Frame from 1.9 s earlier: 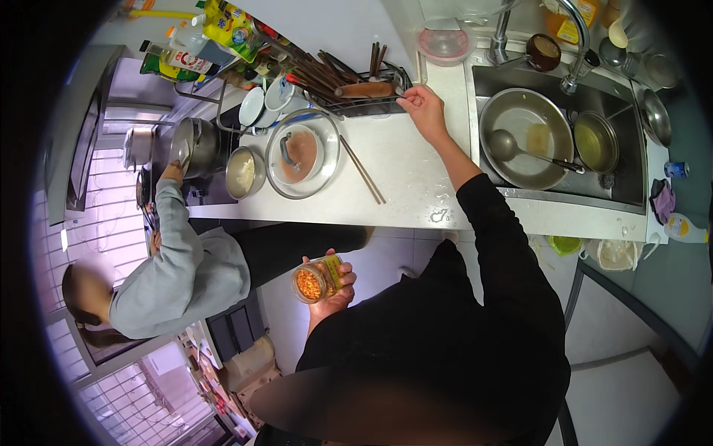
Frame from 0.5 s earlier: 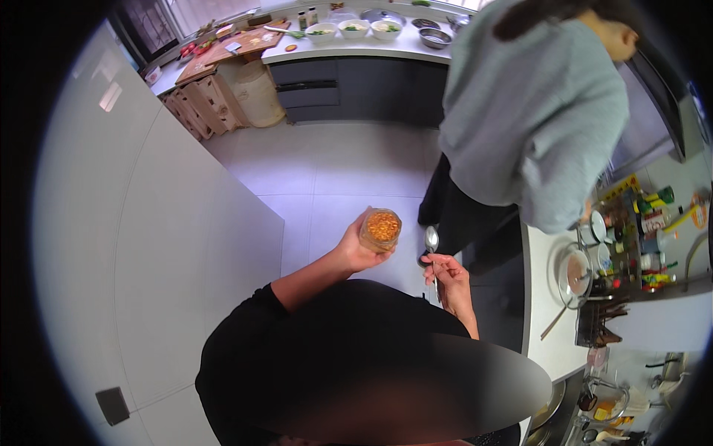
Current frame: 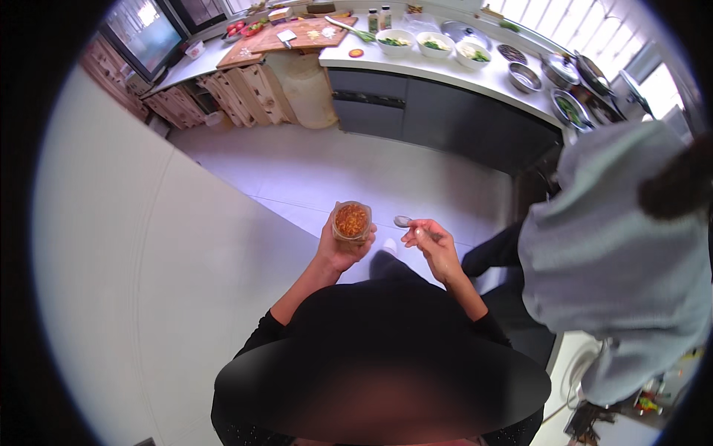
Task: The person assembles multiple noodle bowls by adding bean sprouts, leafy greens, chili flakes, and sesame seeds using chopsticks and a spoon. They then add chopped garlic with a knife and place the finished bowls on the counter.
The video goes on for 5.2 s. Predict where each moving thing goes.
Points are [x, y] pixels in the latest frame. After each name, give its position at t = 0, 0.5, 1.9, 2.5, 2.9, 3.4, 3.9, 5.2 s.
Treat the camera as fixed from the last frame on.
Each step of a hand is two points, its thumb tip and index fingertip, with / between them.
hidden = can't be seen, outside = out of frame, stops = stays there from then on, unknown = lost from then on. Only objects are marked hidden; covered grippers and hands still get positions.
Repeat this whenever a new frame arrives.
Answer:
glass jar of chili flakes: [352, 223] [351, 93] [398, 29] [400, 29] [380, 24] [374, 20] [375, 22] [407, 34]
metal spoon: [417, 226] [412, 70] [421, 7] [436, 3] [458, 28] [454, 44] [455, 44] [428, 11]
left hand: [337, 204]/[364, 212] [338, 80]/[360, 83] [386, 20]/[400, 27] [390, 21]/[404, 27] [377, 19]/[390, 23] [373, 16]/[385, 20] [373, 18]/[386, 21] [398, 24]/[410, 34]
right hand: [417, 230]/[410, 226] [415, 68]/[417, 70] [426, 4]/[421, 7] [447, 2]/[440, 2] [466, 26]/[462, 28] [458, 42]/[455, 45] [459, 42]/[457, 45] [431, 9]/[426, 12]

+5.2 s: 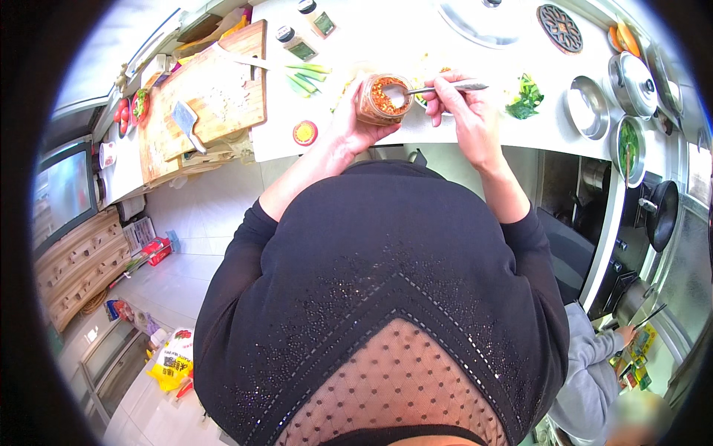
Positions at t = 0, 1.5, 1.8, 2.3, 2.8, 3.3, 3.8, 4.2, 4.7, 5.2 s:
glass jar of chili flakes: [383, 99] [362, 103] [360, 106] [360, 110] [341, 115] [336, 69] [353, 28] [350, 24] [350, 35] [350, 35]
metal spoon: [432, 89] [537, 91] [544, 93] [414, 98] [360, 102] [360, 54] outside [364, 8] [362, 15] [377, 2]
red and yellow jar lid: [305, 133] [305, 133] [305, 133] [305, 133] [305, 133] [305, 133] [305, 133] [302, 132] [299, 132] [311, 65]
left hand: [353, 79]/[387, 87] [350, 89]/[383, 93] [350, 91]/[382, 94] [329, 93]/[368, 96] [312, 98]/[350, 99] [311, 54]/[348, 56] [331, 16]/[362, 18] [329, 18]/[363, 20] [307, 134]/[292, 116] [332, 79]/[312, 54]
right hand: [441, 83]/[427, 86] [537, 93]/[535, 90] [548, 98]/[545, 94] [423, 100]/[410, 92] [363, 104]/[357, 98] [365, 60]/[362, 49] outside [344, 27]/outside [346, 42]/[350, 12] [364, 12]/outside

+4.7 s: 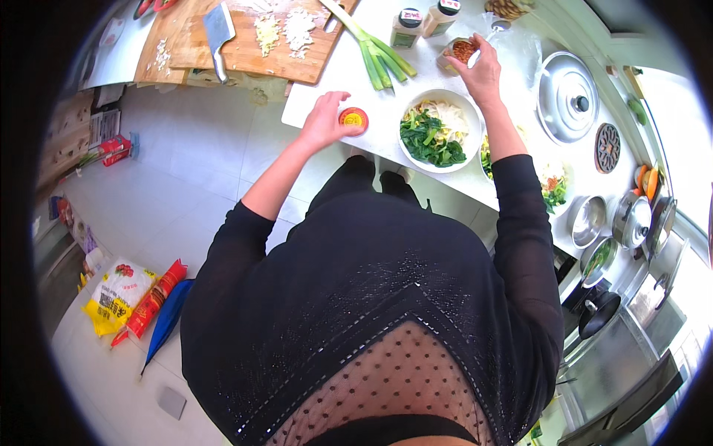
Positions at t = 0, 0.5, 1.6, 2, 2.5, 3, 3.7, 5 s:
metal spoon: [481, 47] [511, 55] [534, 90] [501, 59] stops
red and yellow jar lid: [353, 120] [421, 75] [465, 50] [465, 48] [465, 48] [462, 48] hidden [468, 50]
left hand: [355, 122]/[348, 94] [421, 93]/[421, 57] [453, 62]/[471, 37] [456, 64]/[467, 28] [427, 75]/[420, 46] [459, 71]/[451, 42] [438, 81]/[428, 64] [405, 44]/[402, 29]
right hand: [449, 58]/[474, 35] [497, 56]/[508, 40] [545, 108]/[548, 102] [522, 83]/[520, 75] [468, 61]/[474, 39] [449, 58]/[474, 46] [456, 33]/[474, 14] [400, 32]/[427, 34]

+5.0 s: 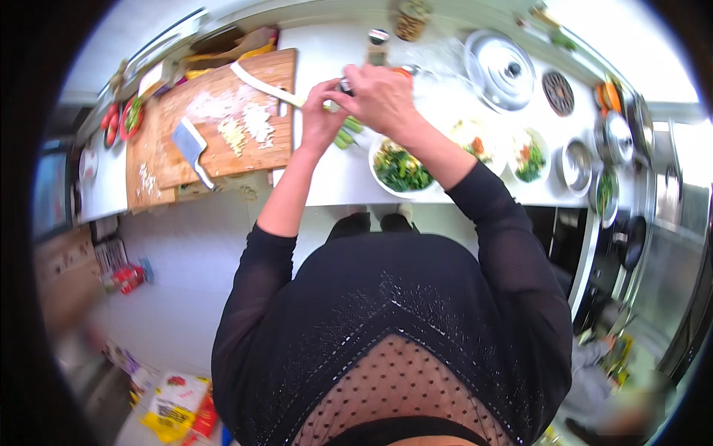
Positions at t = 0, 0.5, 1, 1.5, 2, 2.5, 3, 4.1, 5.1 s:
metal spoon: [432, 74] [432, 74] [432, 74] [432, 74] [432, 74] [432, 74] [432, 74] [434, 58] hidden
sesame seed bottle: [338, 98] [352, 180] [359, 200] [345, 220] [334, 210] [315, 205] [301, 194] [354, 189] [353, 192]
black bottle cap with white label: [346, 86] [365, 173] [374, 192] [358, 226] [345, 206] [343, 152] [346, 168] hidden hidden
left hand: [345, 101]/[338, 90] [362, 190]/[356, 169] [380, 191]/[367, 183] [368, 230]/[367, 199] [352, 231]/[353, 192] [336, 222]/[328, 195] [324, 206]/[310, 184] [374, 203]/[358, 181] [374, 202]/[356, 184]
right hand: [335, 94]/[357, 86] [355, 182]/[374, 168] [365, 191]/[384, 183] [356, 235]/[365, 218] [384, 202]/[342, 216] [347, 166]/[335, 149] [350, 149]/[350, 145] [439, 64]/[438, 57] [499, 0]/outside

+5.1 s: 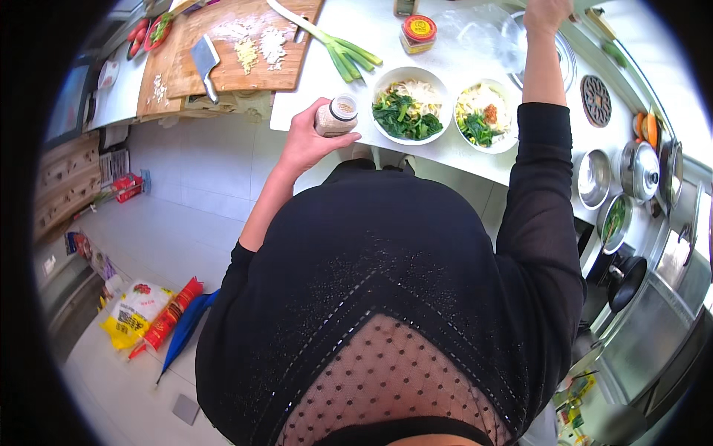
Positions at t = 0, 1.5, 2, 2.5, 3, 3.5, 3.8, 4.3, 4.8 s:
metal spoon: hidden [511, 165] [529, 165] [536, 154] [534, 155] [526, 156] [526, 153] [534, 150] [521, 137]
sesame seed bottle: [336, 117] [434, 121] [457, 118] [465, 114] [474, 109] [473, 109] [470, 107] [463, 102] [456, 104]
left hand: [358, 135]/[345, 113] [432, 146]/[437, 110] [444, 137]/[455, 106] [453, 133]/[462, 103] [463, 129]/[467, 99] [463, 129]/[464, 99] [460, 127]/[464, 97] [459, 126]/[459, 95] [455, 128]/[453, 97]
right hand: outside [521, 177]/[518, 172] [538, 170]/[532, 168] [544, 153]/[538, 153] [540, 158]/[535, 157] [532, 159]/[525, 156] [533, 157]/[526, 155] [539, 153]/[535, 151] [523, 138]/[519, 138]

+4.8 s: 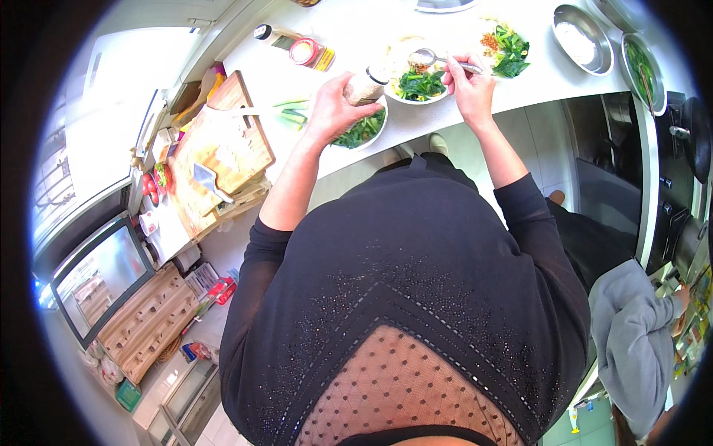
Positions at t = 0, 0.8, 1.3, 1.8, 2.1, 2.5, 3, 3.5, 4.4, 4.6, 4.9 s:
metal spoon: [446, 61] [448, 71] [446, 73] [446, 72] [447, 73] [449, 73] [486, 67] [520, 56] [412, 89] [398, 92] [381, 102]
sesame seed bottle: [365, 87] [378, 77] [379, 74] [381, 73] [383, 74] [382, 75] [388, 72] [370, 84] [349, 110] [344, 113] [333, 121]
left hand: [379, 106]/[361, 83] [385, 99]/[367, 70] [383, 96]/[362, 64] [384, 97]/[367, 66] [385, 97]/[369, 66] [383, 97]/[370, 67] [398, 95]/[381, 69] [386, 104]/[369, 81] [361, 130]/[342, 106] [351, 134]/[333, 115] [343, 143]/[320, 121]
right hand: [450, 60]/[447, 63] [461, 70]/[457, 73] [458, 72]/[452, 73] [457, 71]/[452, 74] [458, 71]/[454, 74] [461, 72]/[457, 76] [499, 67]/[495, 70] [524, 55]/[522, 56] [431, 83]/[423, 87] [415, 86]/[408, 90] [395, 95]/[388, 101]

